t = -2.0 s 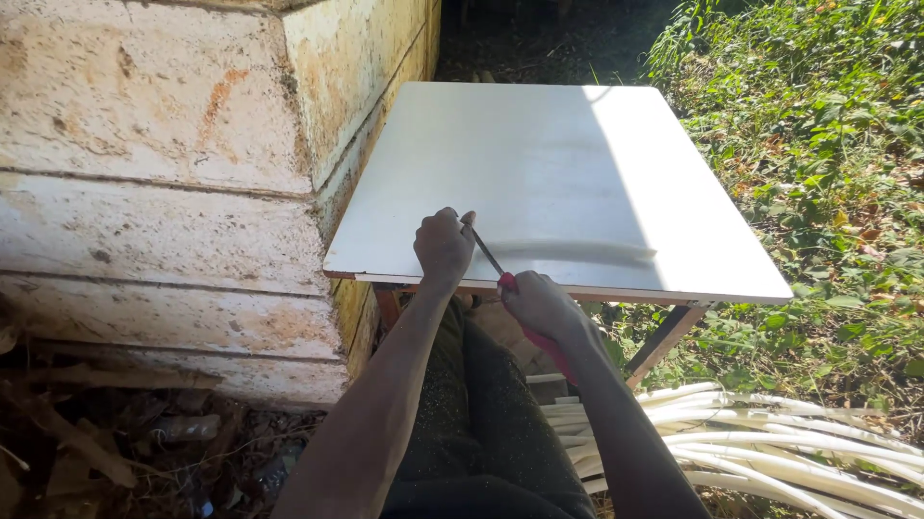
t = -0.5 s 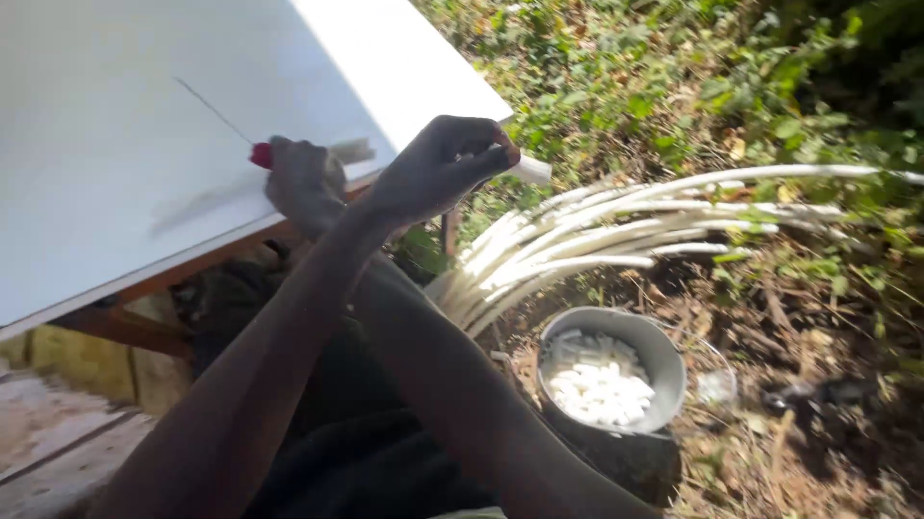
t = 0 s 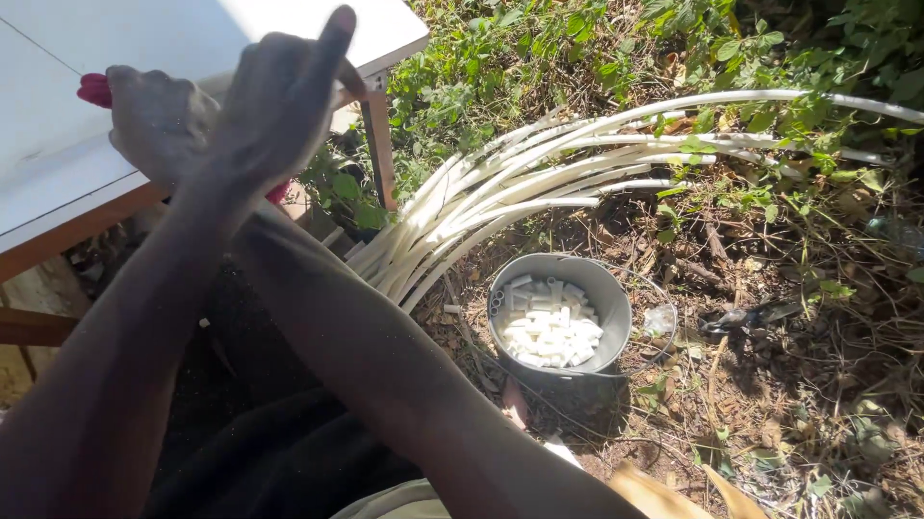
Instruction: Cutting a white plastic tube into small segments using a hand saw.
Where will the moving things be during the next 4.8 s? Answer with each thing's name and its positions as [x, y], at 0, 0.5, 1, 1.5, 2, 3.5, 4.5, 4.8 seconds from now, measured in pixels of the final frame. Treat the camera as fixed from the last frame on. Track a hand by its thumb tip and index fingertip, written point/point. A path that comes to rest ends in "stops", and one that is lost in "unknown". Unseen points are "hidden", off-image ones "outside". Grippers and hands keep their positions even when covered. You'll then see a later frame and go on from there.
hand saw with red cloth-wrapped handle: [98, 89] [162, 120] [115, 99] [130, 103] [131, 99] [85, 198] [76, 203] [107, 215]
long curved white plastic tube: [214, 87] [155, 155] [100, 135] [104, 137] [99, 134] [100, 128] [109, 130] [81, 128]
left hand: [337, 22]/[371, 101] outside [24, 197]/outside [20, 202]/outside [20, 202]/outside [14, 199]/[32, 185] [24, 198]/[33, 186] [21, 193]/[5, 179]
right hand: [131, 128]/[156, 87] [170, 148]/[173, 134] [115, 146]/[120, 104] [135, 141]/[127, 102] [143, 126]/[127, 99] [75, 208]/[120, 206] [66, 230]/[107, 227] [97, 231]/[147, 231]

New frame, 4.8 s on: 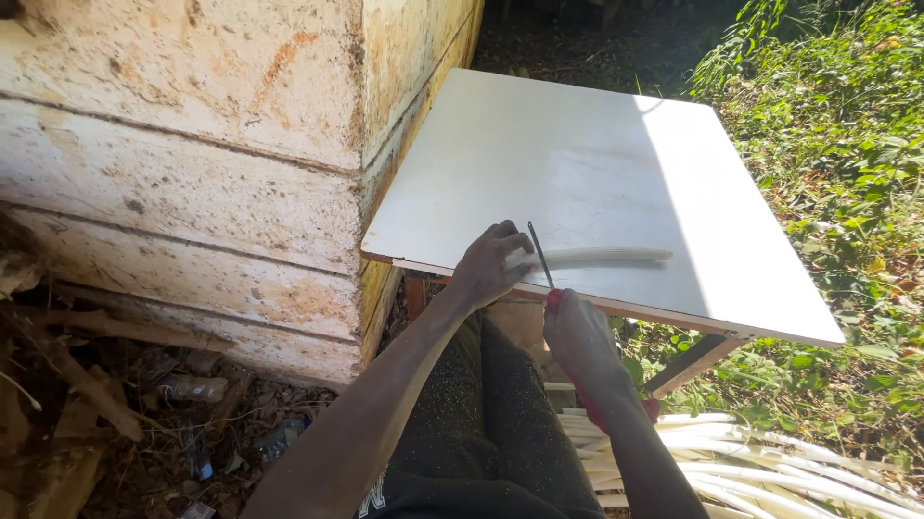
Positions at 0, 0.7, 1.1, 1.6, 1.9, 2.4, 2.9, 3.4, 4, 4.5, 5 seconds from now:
hand saw with red cloth-wrapped handle: [554, 298] [553, 303] [554, 305] [552, 289] [555, 287] [552, 286] [559, 310] [560, 297] [554, 286] [563, 316] [561, 292]
long curved white plastic tube: [585, 255] [589, 257] [591, 260] [603, 268] [603, 264] [601, 264] [604, 265] [601, 260] [603, 263] stops
left hand: [536, 264]/[534, 253] [469, 212]/[486, 211] [535, 269]/[530, 260] [540, 271]/[542, 262] [538, 270]/[547, 261] [536, 267]/[541, 267] [537, 269]/[544, 265] [540, 269]/[546, 261] [537, 267]/[545, 259] [537, 267]/[543, 258] [540, 271]/[551, 262]
right hand: [549, 305]/[556, 318] [550, 305]/[556, 323] [551, 305]/[558, 323] [547, 294]/[555, 308] [553, 291]/[557, 305] [549, 289]/[552, 306] [557, 319]/[558, 333] [556, 304]/[554, 323] [551, 292]/[553, 313] [560, 323]/[560, 340] [552, 304]/[555, 316]

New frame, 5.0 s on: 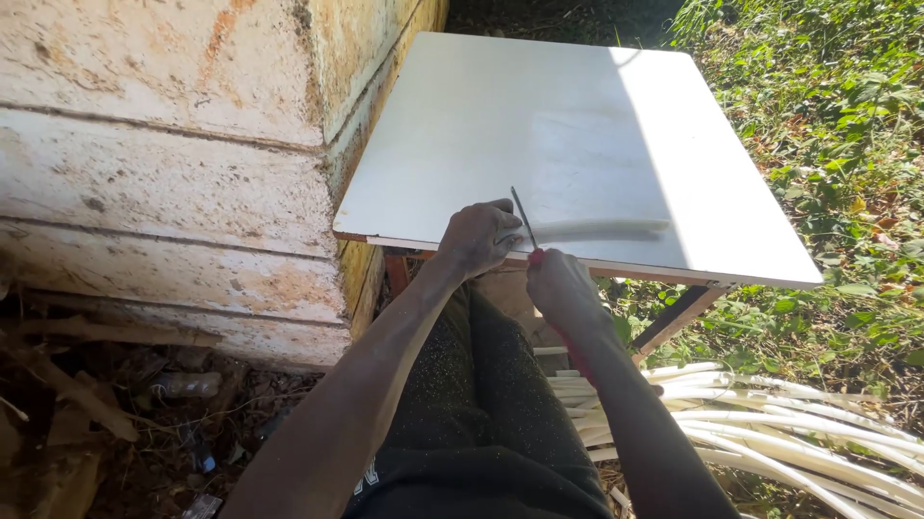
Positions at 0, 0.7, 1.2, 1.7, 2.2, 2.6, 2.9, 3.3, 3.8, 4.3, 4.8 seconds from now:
hand saw with red cloth-wrapped handle: [537, 258] [549, 297] [553, 287] [549, 293] [545, 295] [513, 291] [498, 286] [514, 294] [547, 312] [542, 303] [542, 302]
short white tube segment: hidden hidden hidden hidden [507, 228] [725, 412] hidden hidden hidden hidden hidden
left hand: [516, 239]/[526, 229] [516, 241]/[522, 231] [520, 241]/[523, 233] [517, 248]/[516, 236] [504, 164]/[527, 189] [753, 404]/[785, 380] outside [776, 315]/[775, 308] [313, 384]/[323, 340] [313, 385]/[327, 345] [431, 368]/[423, 366]
right hand: [529, 271]/[533, 283] [545, 308]/[547, 322] [542, 304]/[549, 316] [545, 304]/[544, 316] [544, 301]/[540, 314] [518, 296]/[524, 313] [527, 307]/[532, 320] [505, 309]/[512, 318] [544, 320]/[546, 322] [533, 305]/[540, 320] [534, 302]/[541, 319]

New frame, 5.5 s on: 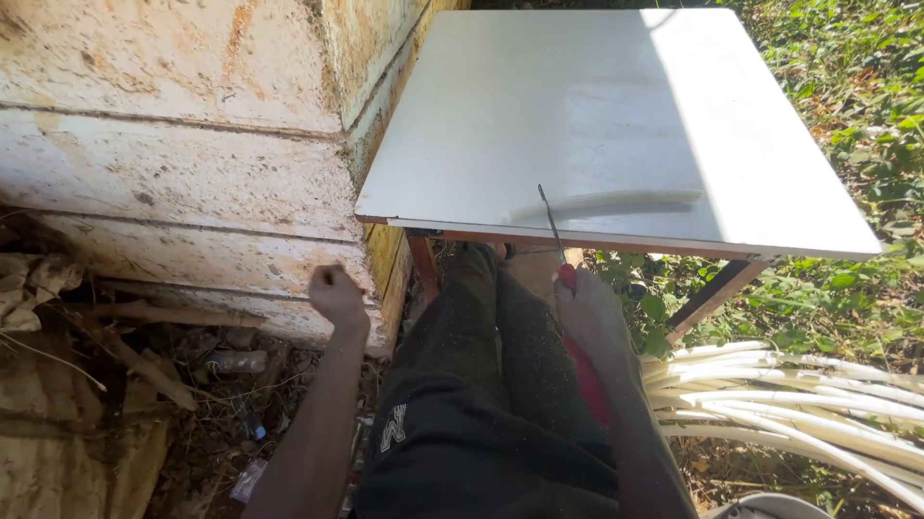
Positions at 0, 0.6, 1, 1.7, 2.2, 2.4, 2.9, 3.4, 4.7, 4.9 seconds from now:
hand saw with red cloth-wrapped handle: [566, 274] [572, 273] [566, 275] [556, 218] [529, 222] [526, 243] [539, 234] [540, 226] [530, 216] [531, 231]
long curved white plastic tube: [603, 199] [603, 199] [603, 199] [602, 189] [559, 150] [555, 179] [572, 162] [579, 156] [579, 182] [558, 166]
left hand: [336, 271]/[346, 268] [389, 280]/[358, 265] [487, 232]/[488, 203] [545, 184]/[534, 181] [497, 150]/[493, 157] [496, 187]/[489, 183] [516, 173]/[511, 169] [520, 151]/[514, 158] [520, 180]/[510, 191] [512, 174]/[501, 183]
right hand: [556, 275]/[568, 293] [558, 273]/[570, 293] [551, 278]/[562, 297] [546, 213]/[548, 238] [521, 229]/[523, 244] [516, 250]/[527, 266] [525, 242]/[533, 261] [526, 226]/[533, 258] [523, 222]/[529, 240] [521, 245]/[527, 257]

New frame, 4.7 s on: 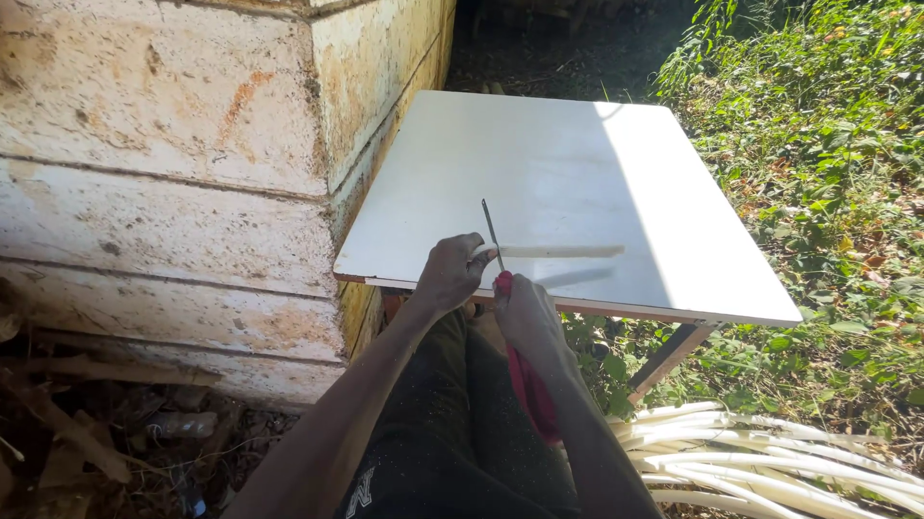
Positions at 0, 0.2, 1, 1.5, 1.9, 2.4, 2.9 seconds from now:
long curved white plastic tube: [547, 251] [528, 236] [543, 254] [552, 262] [536, 239] [542, 254] [543, 261]
left hand: [494, 248]/[485, 257] [486, 242]/[476, 250] [491, 249]/[480, 257] [498, 256]/[491, 261] [486, 254]/[482, 251] [486, 264]/[485, 259] [490, 269]/[483, 268]
right hand: [498, 287]/[503, 304] [496, 308]/[501, 319] [492, 299]/[498, 313] [499, 293]/[509, 307] [503, 285]/[510, 301] [500, 303]/[509, 312] [499, 305]/[503, 315]

